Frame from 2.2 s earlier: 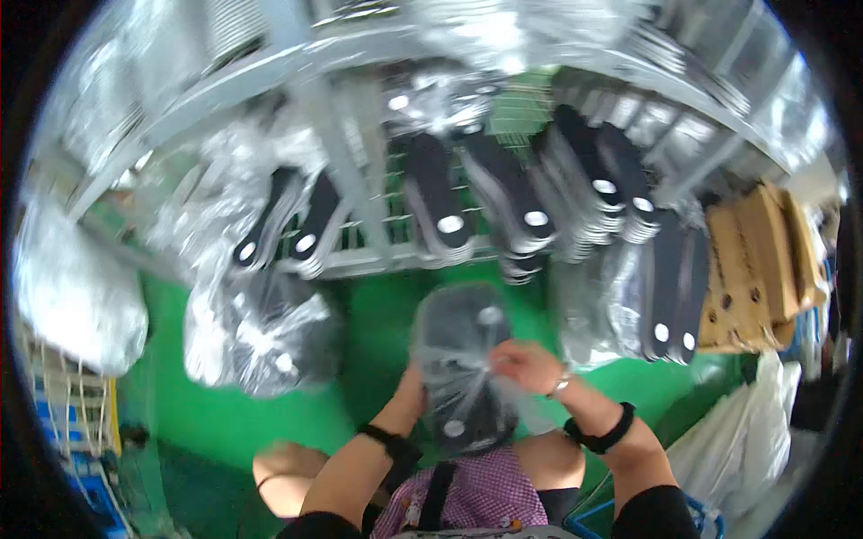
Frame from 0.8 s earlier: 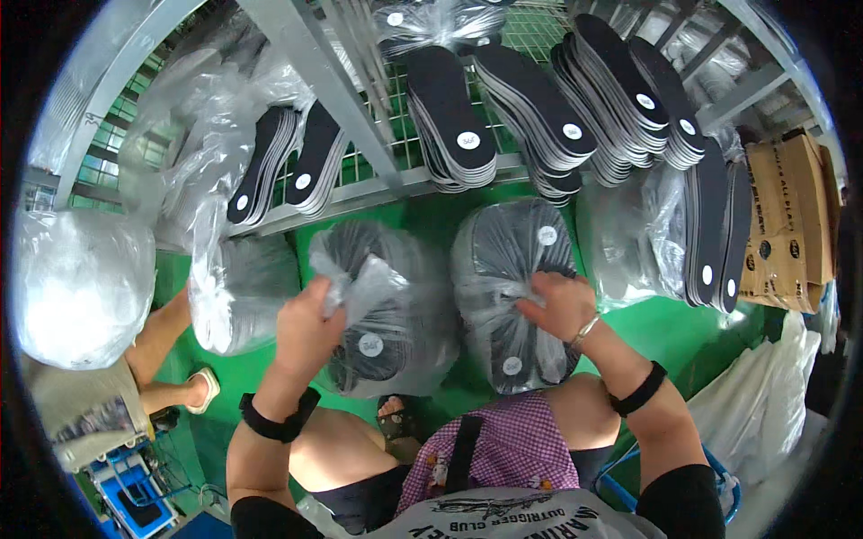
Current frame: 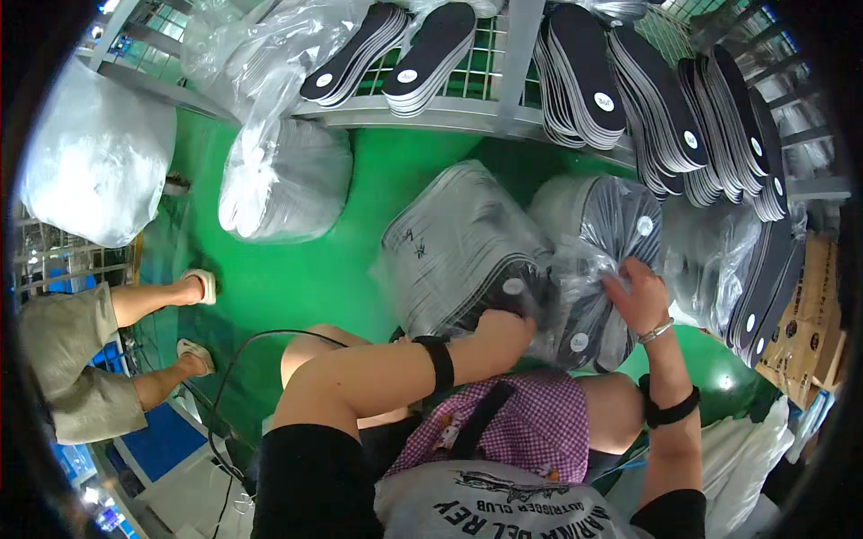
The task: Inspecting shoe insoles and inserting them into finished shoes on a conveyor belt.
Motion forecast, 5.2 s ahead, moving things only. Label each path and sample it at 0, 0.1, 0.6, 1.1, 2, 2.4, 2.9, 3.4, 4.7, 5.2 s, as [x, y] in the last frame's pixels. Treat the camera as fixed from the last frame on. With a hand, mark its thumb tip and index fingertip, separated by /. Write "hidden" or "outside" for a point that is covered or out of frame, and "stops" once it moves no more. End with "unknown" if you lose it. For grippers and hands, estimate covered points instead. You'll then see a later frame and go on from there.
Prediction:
clear bag of black insoles: [600, 269] [602, 265] [643, 234] stops
clear bag of stacked insoles: [462, 256] [465, 252] [461, 227] hidden hidden hidden hidden hidden hidden hidden
left hand: [514, 343]/[519, 328] [514, 345]/[521, 327] [488, 293]/[490, 255] [260, 151]/[239, 156] [349, 180]/[349, 158] [338, 195]/[324, 167] unknown
right hand: [606, 281]/[623, 274] [607, 278]/[625, 275] [480, 297]/[474, 253] [462, 269]/[461, 239] [444, 288]/[445, 256] [530, 309]/[539, 272] unknown

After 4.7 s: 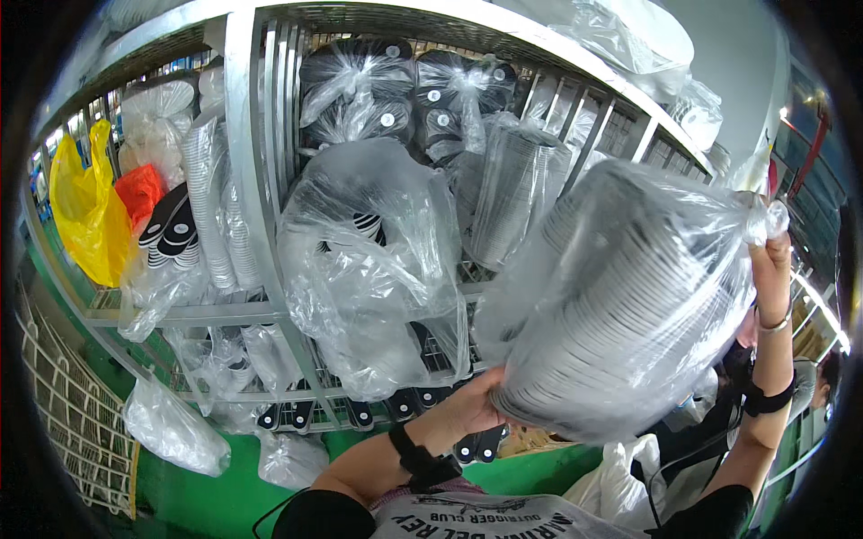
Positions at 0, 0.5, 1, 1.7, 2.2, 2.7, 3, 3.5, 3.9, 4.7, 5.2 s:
clear bag of stacked insoles: [623, 299] [554, 268] [466, 185] [445, 209] [450, 210] [455, 210] [471, 203] [444, 203] [438, 225] [433, 195] [397, 245]
left hand: [504, 366]/[539, 367] [500, 378]/[506, 361] [465, 269]/[458, 270] [382, 226]/[361, 210] [475, 150]/[465, 134] [460, 129]/[449, 127] [466, 131]/[461, 119] [452, 79]/[455, 85] [486, 185]/[471, 169] [436, 266]/[395, 210] [432, 297]/[407, 254]
right hand: [740, 238]/[737, 216] [634, 186]/[620, 173] [504, 120]/[502, 122] [451, 171]/[460, 141] [505, 118]/[495, 120] [530, 89]/[522, 95] [528, 122]/[518, 115] [488, 142]/[494, 148] [505, 206]/[510, 190] [505, 292]/[514, 255] [512, 422]/[514, 403]

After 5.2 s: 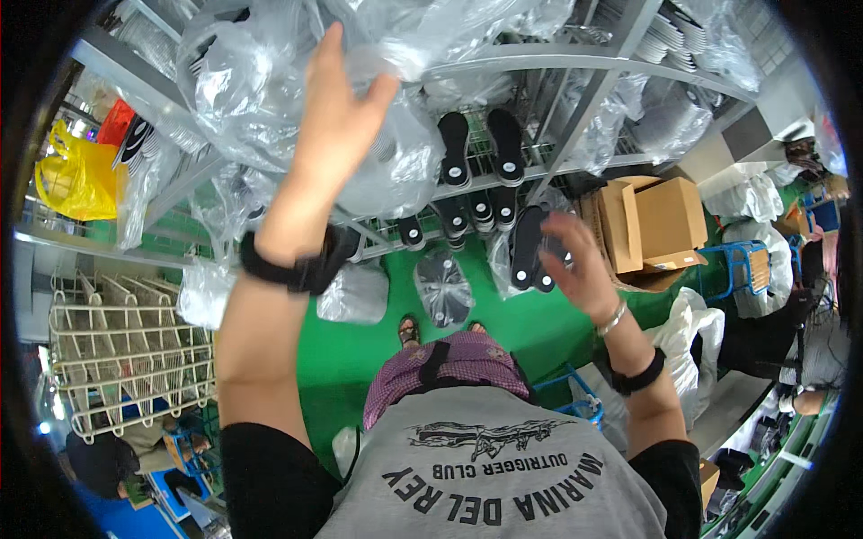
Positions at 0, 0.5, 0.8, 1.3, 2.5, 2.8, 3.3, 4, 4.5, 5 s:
clear bag of stacked insoles: [384, 34] [334, 65] hidden hidden hidden hidden hidden hidden hidden hidden
left hand: [386, 76]/[339, 32] [376, 373]/[372, 352] [345, 381]/[348, 367] [387, 413]/[394, 399] outside outside outside outside outside outside
right hand: [546, 257]/[549, 230] [489, 385]/[492, 376] [430, 420]/[435, 414] [428, 461]/[435, 453] outside outside outside outside outside outside

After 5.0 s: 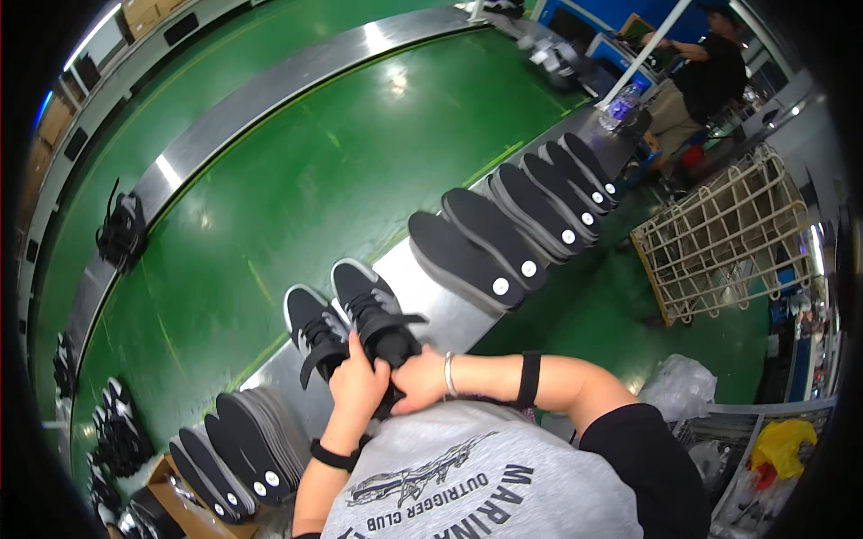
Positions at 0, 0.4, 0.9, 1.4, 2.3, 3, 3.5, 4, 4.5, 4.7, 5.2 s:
black and grey sneaker: [321, 340] [246, 289] [229, 273] stops
black and grey sneaker: [376, 318] [297, 278] [247, 251] stops
black and grey sneaker: hidden [506, 85] [506, 85] [506, 85] [506, 85] [449, 105] [460, 177] [441, 153] [488, 102] stops
stack of black insoles: [462, 261] [462, 261] [462, 261] [462, 261] [462, 261] [462, 261] [462, 261] [462, 261] [464, 260] [461, 261] [460, 283]
left hand: [377, 361]/[346, 333] [274, 298]/[257, 273] [348, 338]/[330, 318] [388, 353]/[372, 334] [429, 337]/[371, 320] [427, 161]/[412, 153] [446, 121]/[446, 140] [461, 113]/[446, 113] [460, 274]/[436, 294] [464, 276]/[450, 286] [469, 277]/[460, 283]
right hand: [401, 413]/[408, 386] [453, 312]/[450, 293] [486, 285]/[489, 259] [531, 253]/[533, 236] [518, 137]/[510, 127] [503, 124]/[499, 113] [541, 172]/[535, 158] [523, 137]/[521, 128] [544, 188]/[529, 182] [530, 272]/[520, 253] [507, 267]/[498, 259]

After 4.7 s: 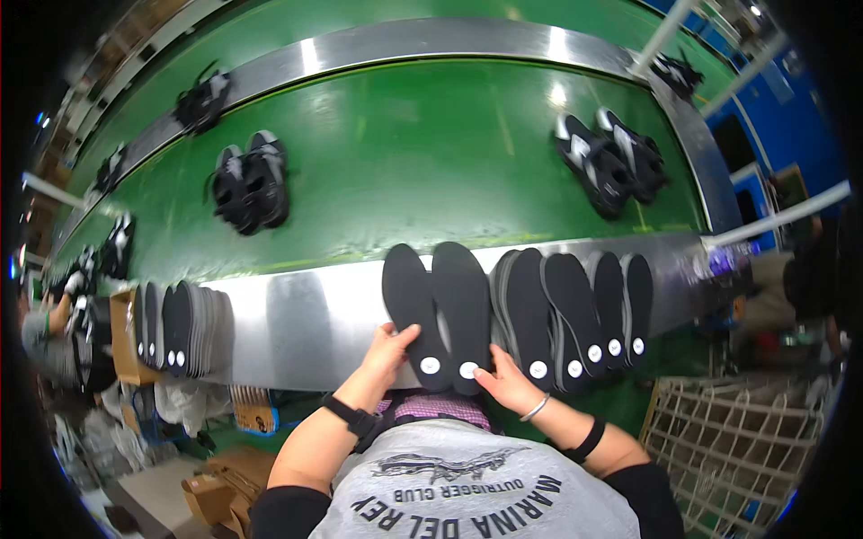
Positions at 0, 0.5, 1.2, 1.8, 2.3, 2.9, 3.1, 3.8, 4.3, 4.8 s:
stack of black insoles: [415, 313] [410, 325] outside outside outside outside outside hidden hidden hidden
stack of black insoles: [461, 314] [454, 313] [237, 530] outside outside outside outside hidden hidden hidden
left hand: [417, 326]/[408, 323] [419, 331]/[422, 327] outside outside outside outside outside outside outside [488, 531]/[491, 527]
right hand: [477, 370]/[492, 344] [465, 348]/[472, 332] [244, 530]/[245, 521] outside outside outside [252, 511]/[254, 509] [350, 520]/[348, 517] [398, 531]/[393, 528] [425, 538]/[421, 532]

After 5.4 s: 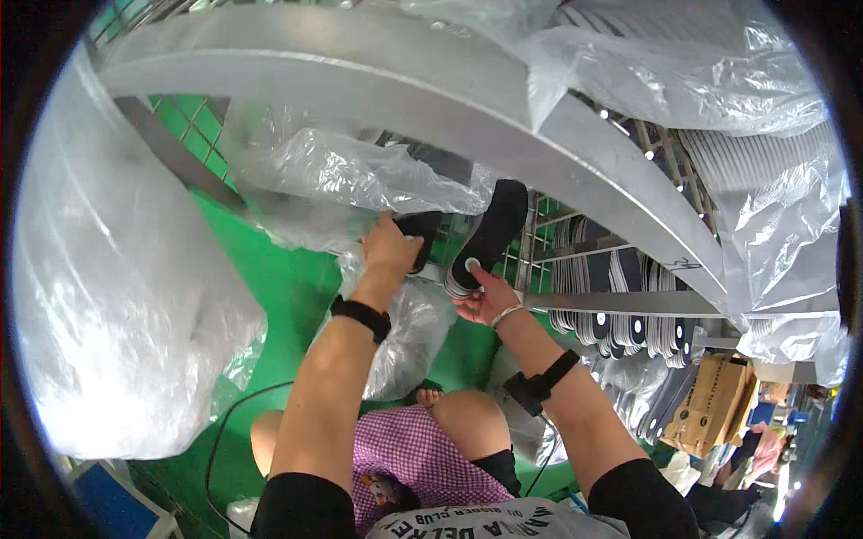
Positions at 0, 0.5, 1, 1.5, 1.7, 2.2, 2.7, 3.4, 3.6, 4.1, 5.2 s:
stack of black insoles: [418, 236] [442, 238] [411, 466] hidden hidden hidden hidden hidden hidden hidden hidden
stack of black insoles: [488, 237] [489, 256] [523, 421] hidden hidden hidden hidden hidden hidden hidden hidden
left hand: [424, 239]/[388, 223] [448, 238]/[440, 238] [454, 497]/[465, 463] unknown
right hand: [473, 262]/[474, 272] [479, 276]/[477, 278] [559, 443]/[546, 432] unknown

